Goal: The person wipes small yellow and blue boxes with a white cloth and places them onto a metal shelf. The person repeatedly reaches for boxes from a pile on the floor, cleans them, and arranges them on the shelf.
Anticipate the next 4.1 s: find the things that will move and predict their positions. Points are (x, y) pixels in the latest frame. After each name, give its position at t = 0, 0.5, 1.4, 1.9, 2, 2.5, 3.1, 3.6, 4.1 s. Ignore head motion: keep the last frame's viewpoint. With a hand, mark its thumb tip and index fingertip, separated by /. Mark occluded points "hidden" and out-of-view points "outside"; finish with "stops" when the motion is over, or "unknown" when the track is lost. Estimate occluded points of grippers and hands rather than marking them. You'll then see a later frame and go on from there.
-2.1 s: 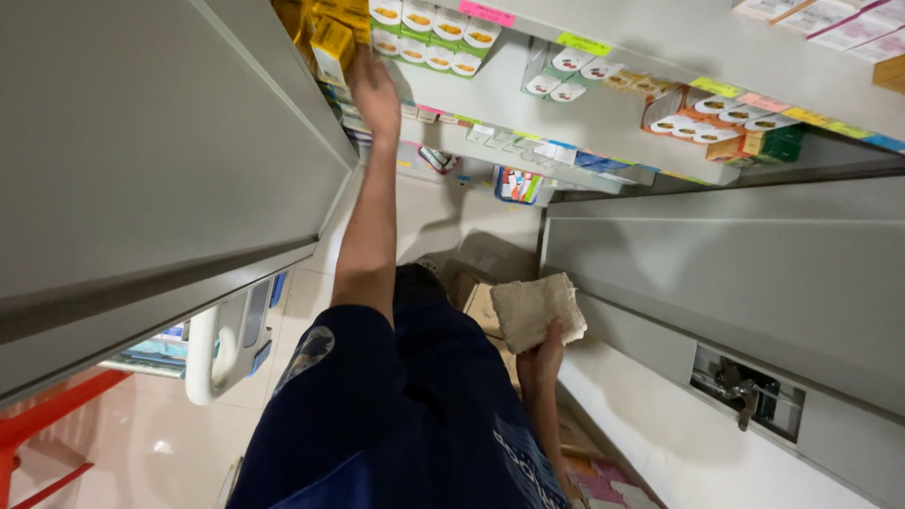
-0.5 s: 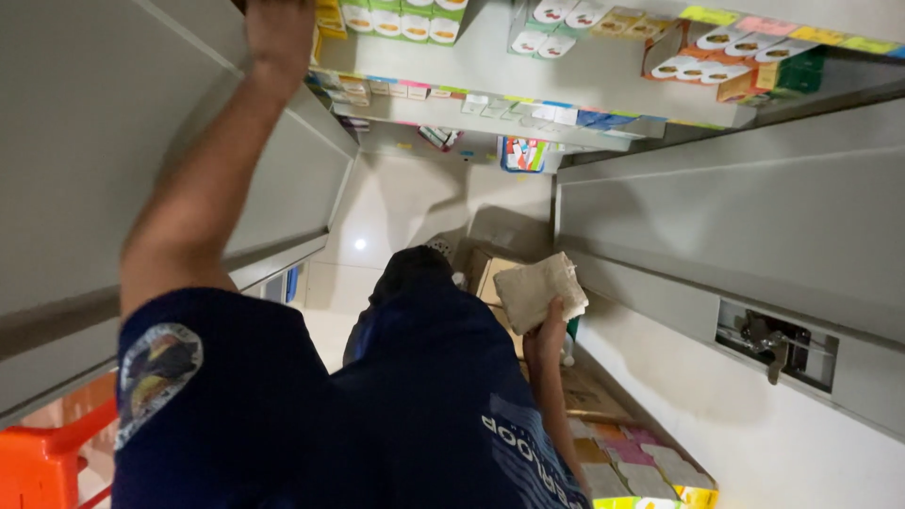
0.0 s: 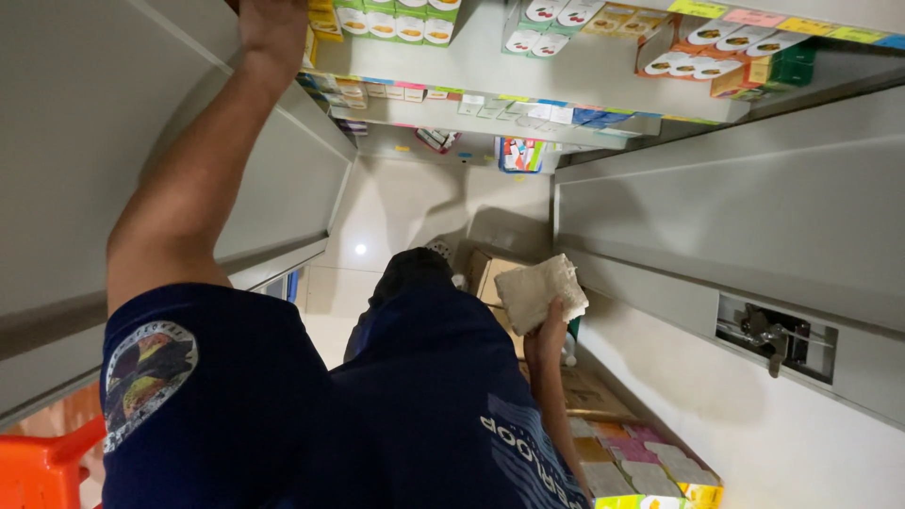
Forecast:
white cloth: (540, 294) (547, 314) outside outside outside outside outside outside outside
small yellow and white box: hidden hidden outside outside outside outside outside outside (628, 503)
right hand: (564, 288)/(551, 293) (573, 324)/(562, 309) outside outside outside outside outside outside outside

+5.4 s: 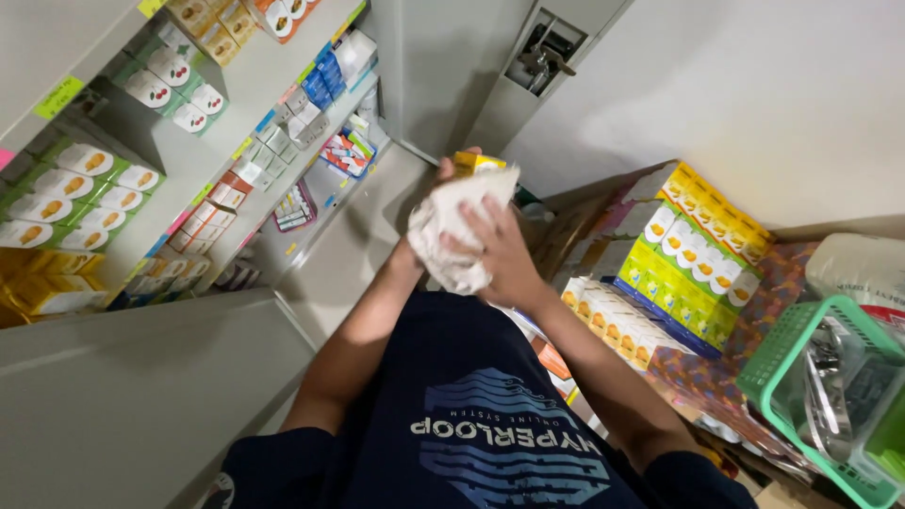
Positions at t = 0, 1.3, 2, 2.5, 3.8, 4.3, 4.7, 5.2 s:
white cloth: (455, 226) (451, 189) (493, 158) (485, 179) (383, 195) (369, 205) stops
small yellow and white box: (478, 165) (435, 145) (476, 198) (464, 159) (59, 263) (43, 268) (67, 268) (68, 265)
left hand: (448, 164)/(477, 154) (416, 151)/(419, 139) (482, 201)/(477, 182) (464, 181)/(451, 129) (115, 246)/(66, 272) (101, 258)/(79, 282) (116, 254)/(100, 292) (116, 254)/(103, 295)
right hand: (462, 276)/(444, 231) (453, 219)/(451, 173) (508, 186)/(503, 129) (503, 159)/(473, 162) (391, 172)/(375, 181) (376, 175)/(360, 190) stops

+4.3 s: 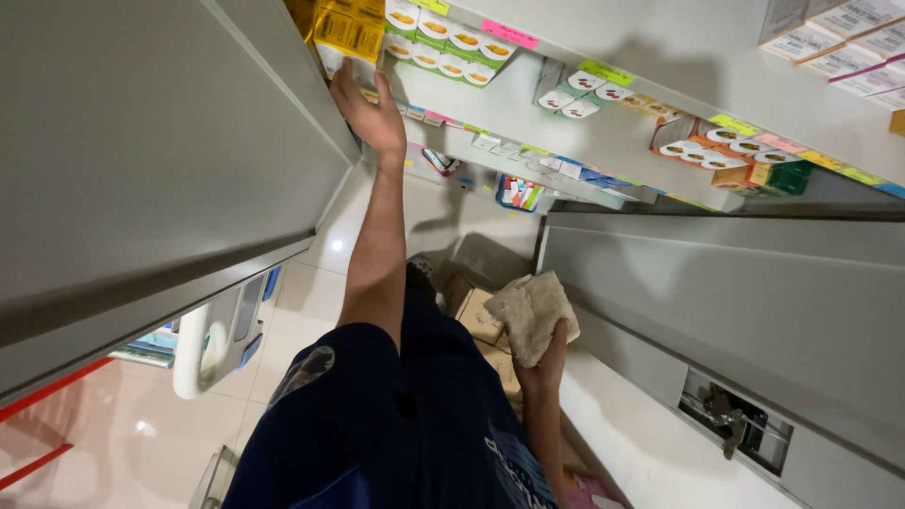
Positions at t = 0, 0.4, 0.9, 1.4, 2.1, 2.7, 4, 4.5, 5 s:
white cloth: (532, 315) (531, 314) (529, 317) (542, 333) (526, 484) outside (640, 481) (574, 417) (581, 396)
small yellow and white box: (365, 49) (365, 56) (367, 55) (374, 73) stops
small yellow and white box: outside outside outside outside outside outside (566, 450) (598, 335) (524, 372)
small yellow and white box: (332, 40) (333, 45) (334, 43) (344, 58) stops
left hand: (380, 73)/(349, 61) (383, 73)/(338, 72) (382, 72)/(334, 72) (401, 96)/(350, 93) (619, 485)/(630, 474) outside/(623, 501) (603, 414)/(604, 399) (571, 345)/(578, 329) (570, 336)/(580, 320)
right hand: (567, 320)/(541, 298) (566, 319)/(541, 300) (564, 321)/(540, 301) (580, 341)/(553, 317) outside/(530, 492) outside (585, 497)/(624, 476) (533, 423)/(603, 424) (536, 418)/(608, 398)

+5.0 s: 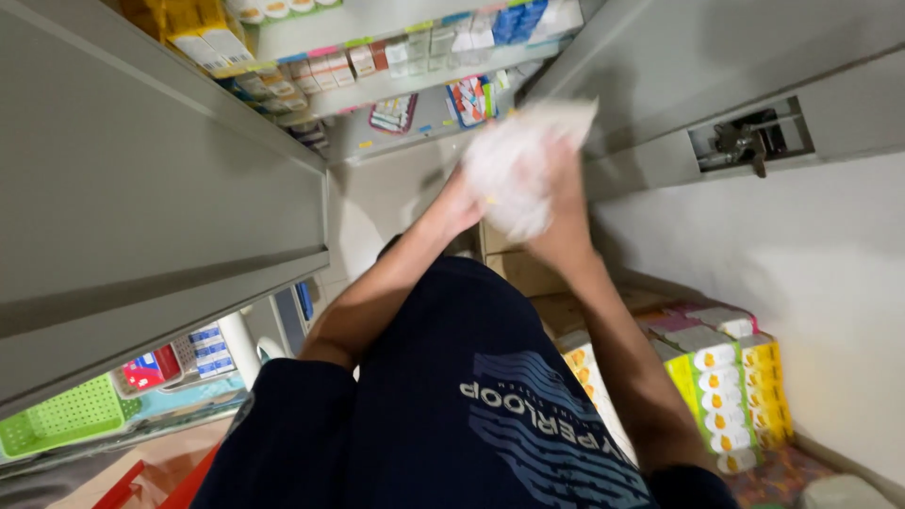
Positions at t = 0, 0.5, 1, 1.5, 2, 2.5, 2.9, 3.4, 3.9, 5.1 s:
white cloth: (523, 164) (546, 131) (518, 158) (510, 166) (522, 112) (509, 189) (511, 192) (511, 197) (516, 205) (519, 215)
small yellow and white box: (215, 33) (215, 33) (215, 33) (215, 33) (215, 33) (215, 33) (216, 17) (249, 13) (278, 22) (311, 15)
small yellow and white box: (488, 198) (507, 157) (488, 130) (477, 127) (485, 143) (486, 202) (490, 201) (487, 203) (490, 210) (494, 218)
small yellow and white box: (190, 40) (190, 40) (190, 40) (190, 40) (190, 40) (190, 40) (190, 40) (190, 40) (190, 40) (176, 23)
left hand: (507, 138)/(516, 125) (500, 122)/(519, 125) (474, 106)/(492, 97) (467, 92)/(467, 76) (460, 105)/(480, 103) (256, 36)/(203, 20) (252, 44)/(217, 30) (252, 46)/(232, 8) (292, 28)/(252, 13) (222, 60)/(205, 36)
right hand: (501, 213)/(546, 147) (519, 168)/(565, 117) (508, 179)/(520, 144) (490, 179)/(505, 158) (476, 145)/(502, 119) (499, 198)/(501, 179) (502, 198)/(513, 179) (498, 201)/(504, 192) (500, 208)/(504, 202) (506, 215)/(519, 200)

